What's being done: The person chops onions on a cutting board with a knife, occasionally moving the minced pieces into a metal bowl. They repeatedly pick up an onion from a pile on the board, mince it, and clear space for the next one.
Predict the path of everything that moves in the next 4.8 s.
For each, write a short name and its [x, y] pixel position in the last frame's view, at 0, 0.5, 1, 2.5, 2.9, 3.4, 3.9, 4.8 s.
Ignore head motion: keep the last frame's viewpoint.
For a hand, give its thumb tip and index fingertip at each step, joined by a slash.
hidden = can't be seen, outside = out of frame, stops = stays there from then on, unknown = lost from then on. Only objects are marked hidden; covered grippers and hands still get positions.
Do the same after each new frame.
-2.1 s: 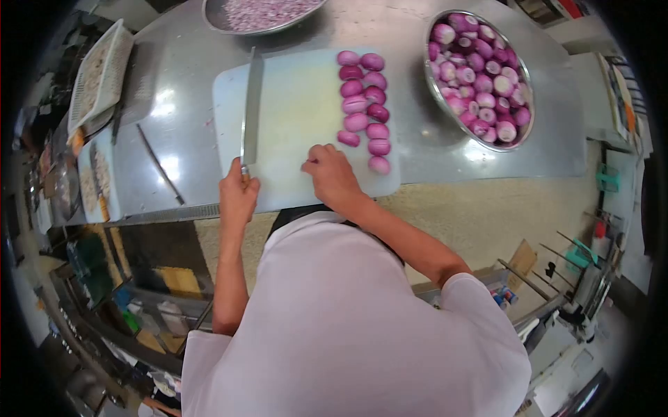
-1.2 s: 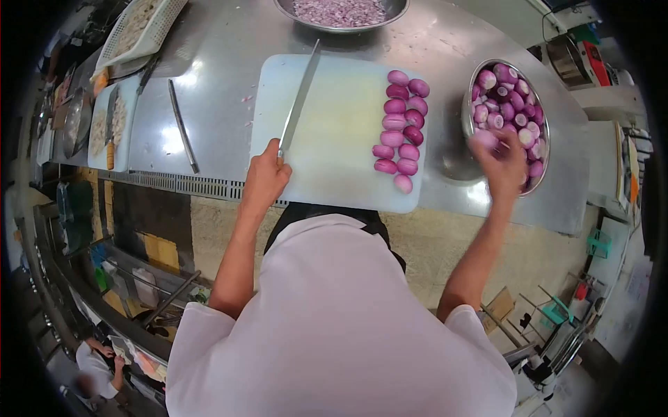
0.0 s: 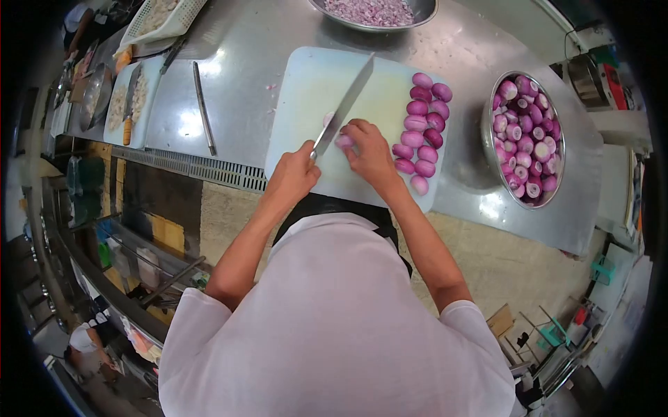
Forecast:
large kitchen knife: [343, 107] [354, 101] [360, 108] [295, 94] [298, 100] [346, 109] [359, 102] [363, 104]
peeled red onion: [344, 141] [336, 150] [338, 150] [400, 178] stops
pale red onion half: [329, 119] [329, 119] [329, 119] [329, 119] [342, 134] [339, 140] [344, 144] [346, 146]
left hand: [315, 165]/[310, 155] [326, 159]/[322, 147] [325, 170]/[320, 158] [283, 152]/[282, 143] [283, 159]/[280, 151] [315, 174]/[309, 162] [333, 157]/[330, 146] [332, 167]/[328, 152]
right hand: [348, 144]/[345, 126] [346, 145]/[341, 142] [350, 148]/[347, 145] [320, 131]/[323, 105] [347, 141]/[350, 122] [350, 145]/[348, 135] [349, 144]/[344, 139] [355, 146]/[347, 142]

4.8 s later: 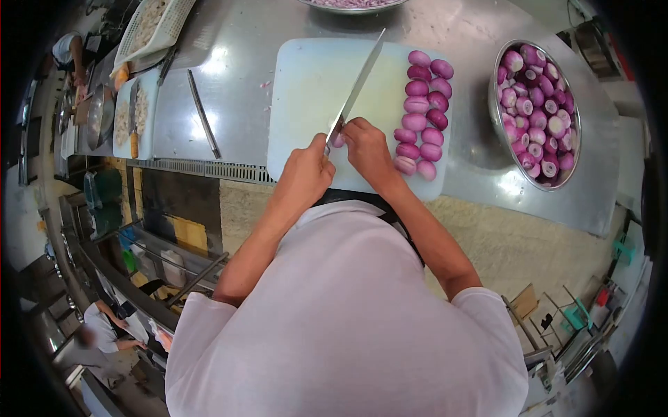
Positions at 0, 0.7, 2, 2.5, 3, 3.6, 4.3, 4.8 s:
large kitchen knife: [355, 92] [362, 96] [305, 85] [309, 85] [332, 116] [323, 95] [343, 85] [348, 93]
pale red onion half: [339, 139] [338, 134] [396, 56] stops
peeled red onion: hidden hidden hidden [353, 104] [342, 113] [330, 135] stops
left hand: [329, 160]/[324, 146] [336, 160]/[332, 147] [296, 150]/[296, 134] [299, 149]/[293, 135] [299, 184]/[292, 174] [305, 158]/[299, 150] [325, 148]/[319, 137] [328, 158]/[321, 147]
right hand: [353, 135]/[345, 132] [354, 137]/[348, 136] [523, 104]/[530, 94] [357, 118]/[347, 86] [351, 110]/[350, 108] [335, 137]/[329, 124] [341, 129]/[338, 129] [345, 130]/[341, 130]

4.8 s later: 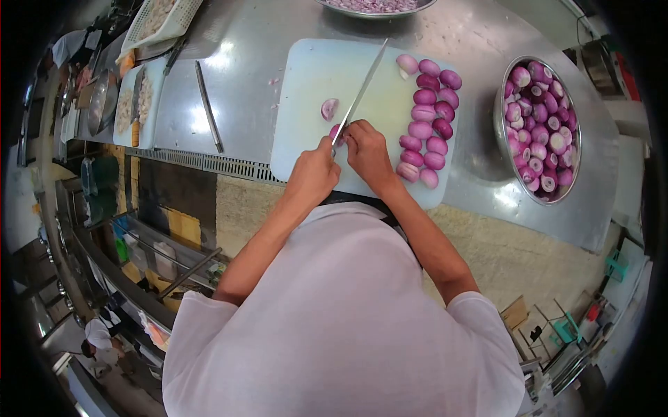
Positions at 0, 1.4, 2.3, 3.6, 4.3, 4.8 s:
large kitchen knife: [358, 97] [325, 94] [350, 93] [305, 91] [310, 88] [330, 122]
peeled red onion: [338, 134] [402, 79] stops
red onion half: [329, 108] [329, 139] [331, 140] [395, 90] stops
left hand: [334, 160]/[327, 148] [306, 162]/[300, 153] [326, 160]/[319, 148] [293, 154]/[292, 141] [295, 152]/[293, 141] [296, 192]/[291, 181]
right hand: [352, 133]/[348, 132] [333, 145]/[331, 133] [342, 138]/[339, 139] [521, 87]/[533, 81] [346, 125]/[346, 97] [348, 118]/[345, 116]

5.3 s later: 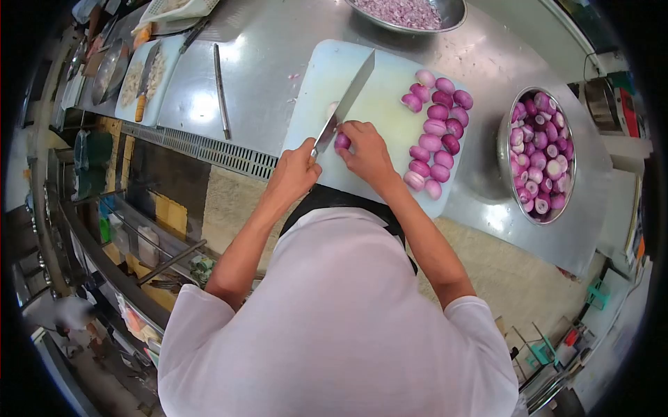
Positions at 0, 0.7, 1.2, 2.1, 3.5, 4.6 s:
large kitchen knife: [344, 104] [359, 101] [364, 100] [313, 87] [356, 96] [326, 72]
peeled red onion: [342, 142] [342, 145] [344, 145] [404, 112] [410, 116] [410, 116]
red onion half: [333, 109] [333, 109] [333, 109] [333, 109] [339, 141] [340, 140]
left hand: [315, 162]/[311, 152] [335, 160]/[330, 148] [337, 159]/[332, 146] [299, 146]/[298, 134] [330, 161]/[324, 147] [308, 138]/[307, 122]
right hand: [345, 144]/[343, 127] [352, 139]/[349, 136] [355, 139]/[353, 139] [402, 126]/[395, 113] [350, 135]/[346, 133] [331, 140]/[339, 127]

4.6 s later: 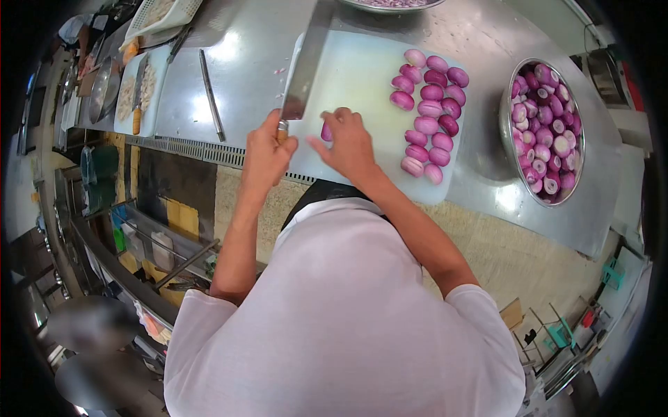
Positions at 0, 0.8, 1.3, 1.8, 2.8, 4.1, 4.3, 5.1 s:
large kitchen knife: [305, 65] [305, 85] [315, 79] [315, 78] [330, 85] [349, 85] [351, 83] [302, 80]
red onion half: [329, 131] [400, 114] stops
peeled red onion: hidden hidden hidden [353, 108] [337, 127] [336, 133] [334, 129] [392, 132]
left hand: [294, 134]/[292, 117] [298, 149]/[295, 144] [304, 141]/[303, 127] [301, 141]/[297, 130] [309, 148]/[302, 139] [328, 152]/[323, 137] [332, 147]/[327, 136] [295, 143]/[292, 130]
right hand: [320, 133]/[327, 118] [404, 123]/[396, 110] [517, 112]/[524, 97] [355, 119]/[353, 89] [335, 126]/[335, 114] [347, 130]/[344, 129] [348, 130]/[344, 129] [339, 120]/[338, 100]

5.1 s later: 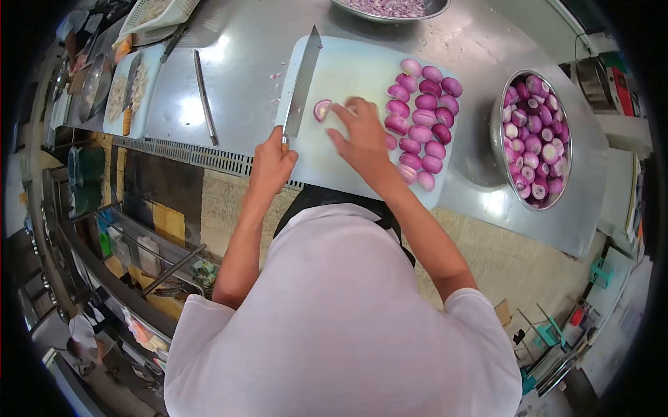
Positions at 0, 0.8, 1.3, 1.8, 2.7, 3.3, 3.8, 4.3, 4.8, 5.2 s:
large kitchen knife: [301, 85] [341, 92] [345, 88] [350, 90] [307, 86] [312, 83] [315, 82] [336, 116] [327, 93] [335, 93]
red onion half: [322, 109] [328, 137] [329, 136] [334, 136] [390, 153] stops
peeled red onion: hidden hidden hidden hidden hidden [507, 117] [350, 111] [345, 113] [332, 133] [330, 138]
left hand: [292, 149]/[289, 136] [319, 154]/[312, 143] [321, 155]/[316, 141] [327, 155]/[321, 143] [295, 151]/[295, 136] [296, 148]/[292, 134] [295, 143]/[292, 133] [300, 185]/[295, 170] [303, 154]/[297, 144] [313, 166]/[306, 153]
right hand: [336, 127]/[337, 107] [340, 129]/[334, 126] [340, 129]/[338, 128] [345, 131]/[343, 132] [421, 152]/[415, 135] [516, 109]/[511, 108] [352, 115]/[352, 98] [357, 109]/[354, 104] [336, 124]/[336, 118] [343, 136]/[337, 133]

